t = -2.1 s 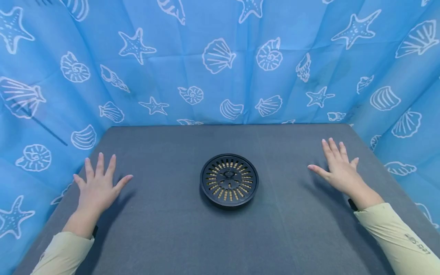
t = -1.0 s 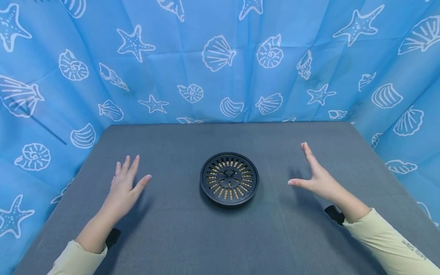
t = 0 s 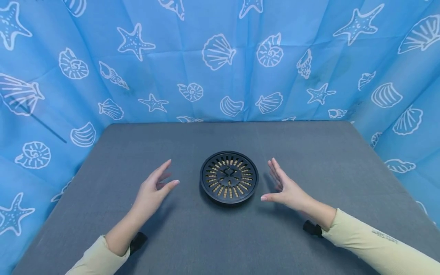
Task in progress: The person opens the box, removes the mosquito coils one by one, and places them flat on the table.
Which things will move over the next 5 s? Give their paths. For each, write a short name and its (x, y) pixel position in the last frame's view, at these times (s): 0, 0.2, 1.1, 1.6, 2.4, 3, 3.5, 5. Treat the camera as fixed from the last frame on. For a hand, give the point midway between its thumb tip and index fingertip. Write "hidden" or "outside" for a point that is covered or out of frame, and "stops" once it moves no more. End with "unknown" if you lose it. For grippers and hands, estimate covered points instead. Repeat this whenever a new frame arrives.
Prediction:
left hand: (179, 171) (188, 172) (224, 170) (233, 168) stops
right hand: (272, 176) (266, 179) (256, 175) unknown

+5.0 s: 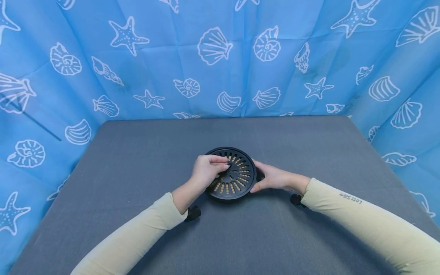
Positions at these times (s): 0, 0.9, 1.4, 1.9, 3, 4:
black slotted round lid: (228, 173) (221, 167) (204, 164) (191, 164) (170, 166) (164, 172)
left hand: (233, 163) (222, 156) (204, 152) (190, 153) (169, 156) (165, 163)

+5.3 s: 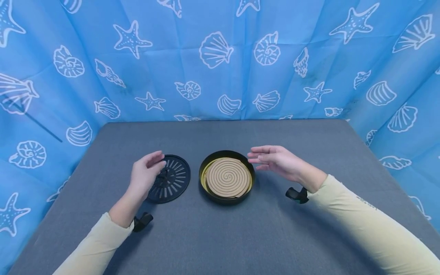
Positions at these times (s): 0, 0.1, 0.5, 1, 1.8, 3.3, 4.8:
tan spiral mosquito coil: (228, 177) (228, 177) (228, 177) (228, 177) (224, 178) (221, 175) (247, 144)
left hand: (167, 157) (174, 156) (197, 161) (207, 167) (207, 166) unknown
right hand: (258, 153) (257, 155) (253, 158) (251, 158) (248, 156) (234, 166) (264, 139)

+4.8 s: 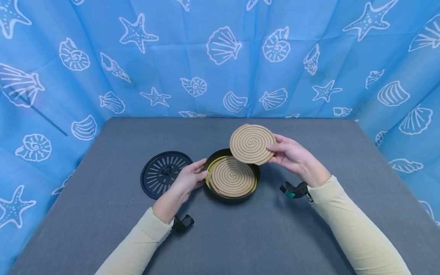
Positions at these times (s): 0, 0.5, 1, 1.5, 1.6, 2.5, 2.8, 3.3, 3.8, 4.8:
tan spiral mosquito coil: (252, 144) (259, 137) (263, 133) (263, 135) (264, 135) (263, 138) stops
right hand: (271, 139) (276, 134) (281, 131) (281, 133) (281, 133) (279, 137) (280, 139) (290, 138) (296, 141) (271, 151)

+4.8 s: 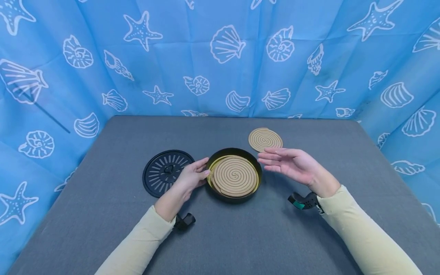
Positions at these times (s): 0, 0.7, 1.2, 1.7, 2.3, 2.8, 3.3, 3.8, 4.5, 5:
tan spiral mosquito coil: (235, 176) (235, 176) (233, 176) (233, 176) (232, 176) (233, 175) (234, 175) (234, 175) (243, 165) (261, 151)
right hand: (274, 149) (259, 152) (258, 151) (256, 152) (256, 151) (253, 150) (245, 157) (243, 163) (255, 152) (275, 140)

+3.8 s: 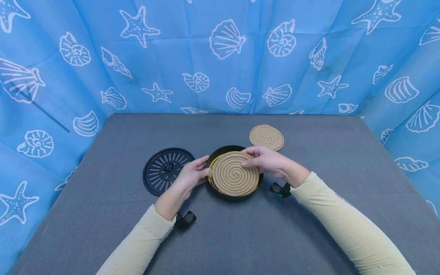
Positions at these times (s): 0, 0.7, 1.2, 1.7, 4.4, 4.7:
tan spiral mosquito coil: (235, 173) (244, 163) (262, 149) (278, 141) (309, 134) (310, 135)
right hand: (243, 161) (255, 150) (276, 137) (294, 131) (328, 132) unknown

